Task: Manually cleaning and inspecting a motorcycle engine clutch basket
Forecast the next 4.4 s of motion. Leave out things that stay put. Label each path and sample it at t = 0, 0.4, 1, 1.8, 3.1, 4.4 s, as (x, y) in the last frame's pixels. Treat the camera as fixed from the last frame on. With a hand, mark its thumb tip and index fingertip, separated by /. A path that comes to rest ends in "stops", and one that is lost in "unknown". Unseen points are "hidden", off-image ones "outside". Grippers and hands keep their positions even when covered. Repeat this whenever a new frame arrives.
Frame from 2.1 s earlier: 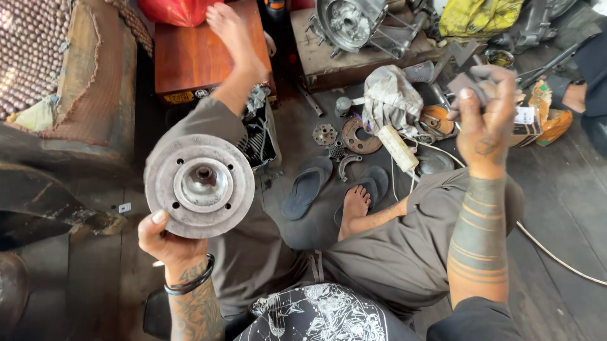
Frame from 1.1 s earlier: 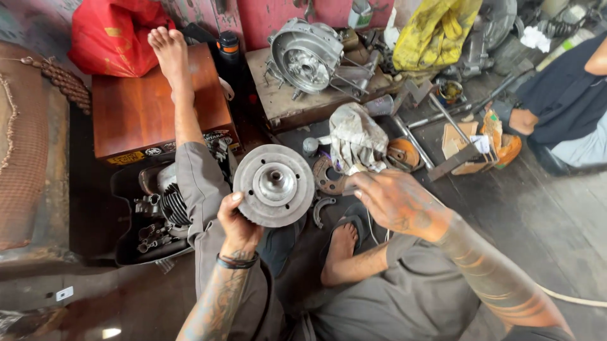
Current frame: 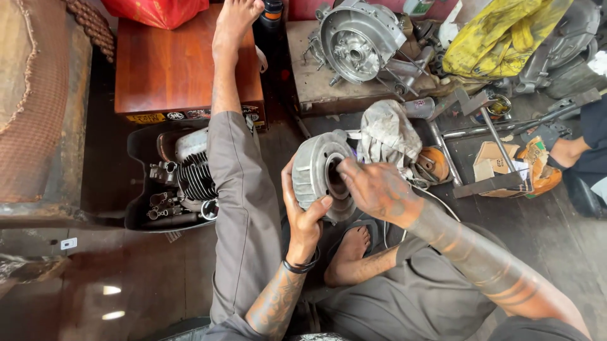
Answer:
round finned metal cylinder head: (324, 175) (320, 182) (307, 175) (264, 147) (271, 154) (281, 158)
left hand: (328, 202)/(299, 153) (320, 207)/(290, 165) (302, 203)/(278, 156) (232, 158)/(238, 113) (287, 182)/(251, 121) (293, 170)/(264, 136)
right hand: (346, 177)/(344, 168) (342, 174)/(334, 165) (329, 174)/(329, 168) (314, 156)/(314, 128) (312, 149)/(307, 139) (307, 153)/(315, 144)

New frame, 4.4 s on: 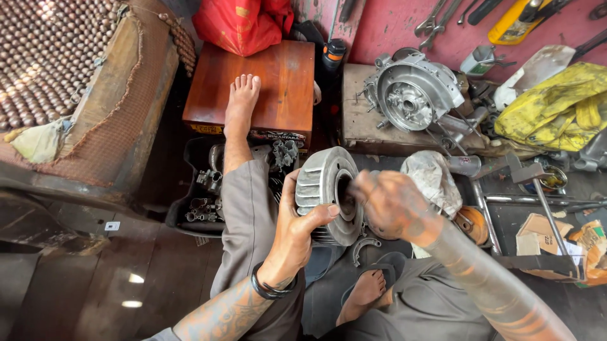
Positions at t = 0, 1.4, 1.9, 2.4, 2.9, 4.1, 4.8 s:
round finned metal cylinder head: (329, 195) (338, 201) stops
left hand: (339, 209)/(317, 172) (333, 215)/(326, 177) (327, 216)/(322, 180) (328, 217)/(322, 181) (328, 214)/(322, 180) stops
right hand: (351, 193)/(360, 186) (359, 200)/(365, 190) (356, 205)/(360, 194) (352, 212)/(356, 201) (354, 211)/(354, 198) (362, 192)/(376, 186) (357, 197)/(367, 189)

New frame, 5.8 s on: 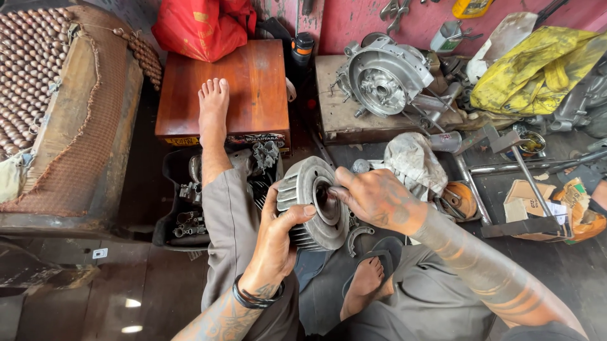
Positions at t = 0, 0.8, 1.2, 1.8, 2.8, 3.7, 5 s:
small folded piece of sandpaper: (330, 189) (330, 193) (329, 198) (332, 193) (336, 191) (335, 191) (355, 184)
left hand: (309, 208)/(295, 185) (308, 207)/(296, 186) (310, 209)/(298, 186) (312, 208)/(300, 186) (308, 217)/(304, 185) (309, 215)/(303, 183) (308, 215)/(308, 185)
right hand: (337, 190)/(342, 183) (340, 191)/(338, 183) (331, 209)/(336, 198) (341, 193)/(338, 185) (344, 198)/(341, 189) (345, 198)/(341, 189) (351, 196)/(351, 179)

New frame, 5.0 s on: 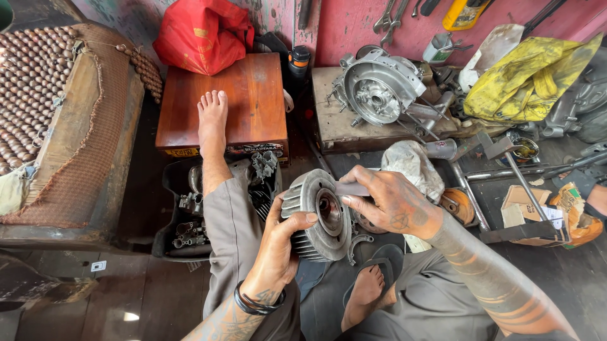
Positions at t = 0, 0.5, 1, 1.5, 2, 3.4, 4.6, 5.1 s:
small folded piece of sandpaper: (351, 189) (349, 195) (339, 204) (338, 205) (339, 206) (341, 204) (340, 209) (340, 210)
right hand: (348, 201)/(347, 184) (346, 206)/(346, 188) (338, 211)/(337, 203) (335, 210)/(341, 203) (337, 209)/(344, 206) (338, 210)/(345, 205) (337, 215)/(343, 208) (337, 216)/(341, 210)

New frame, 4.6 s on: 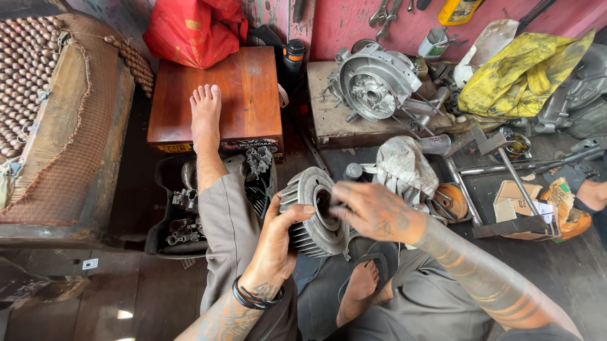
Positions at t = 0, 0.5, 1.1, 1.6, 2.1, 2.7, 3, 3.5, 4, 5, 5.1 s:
small folded piece of sandpaper: (337, 205) (337, 206) (341, 199) (338, 206) (338, 206) (340, 196) (343, 193) (343, 192) (345, 194) (337, 192) (332, 207)
right hand: (334, 212)/(339, 204) (333, 212)/(338, 206) (338, 205)/(344, 201) (335, 214)/(340, 206) (334, 216)/(337, 209) (339, 205)/(344, 199) (342, 202)/(347, 195) (344, 202)/(347, 193) (344, 203)/(340, 190) (343, 199)/(340, 192) (336, 214)/(333, 209)

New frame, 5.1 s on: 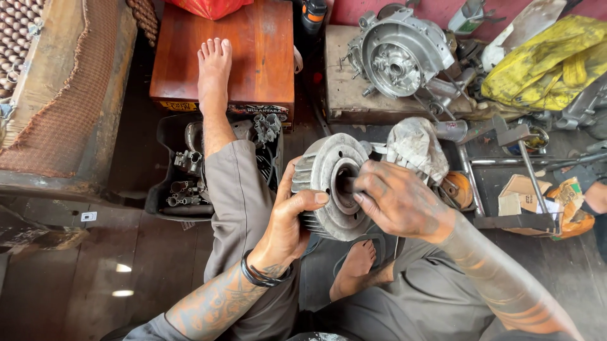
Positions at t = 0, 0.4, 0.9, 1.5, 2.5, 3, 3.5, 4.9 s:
small folded piece of sandpaper: (354, 186) (365, 175) (365, 178) (366, 191) (370, 191) (371, 193) (370, 195) (371, 187)
right hand: (358, 194)/(355, 188) (368, 181)/(369, 174) (365, 182)/(369, 173) (365, 196)/(355, 187) (363, 197)/(356, 193) (364, 197)/(354, 195) (362, 200)/(355, 197) (367, 193)/(361, 183)

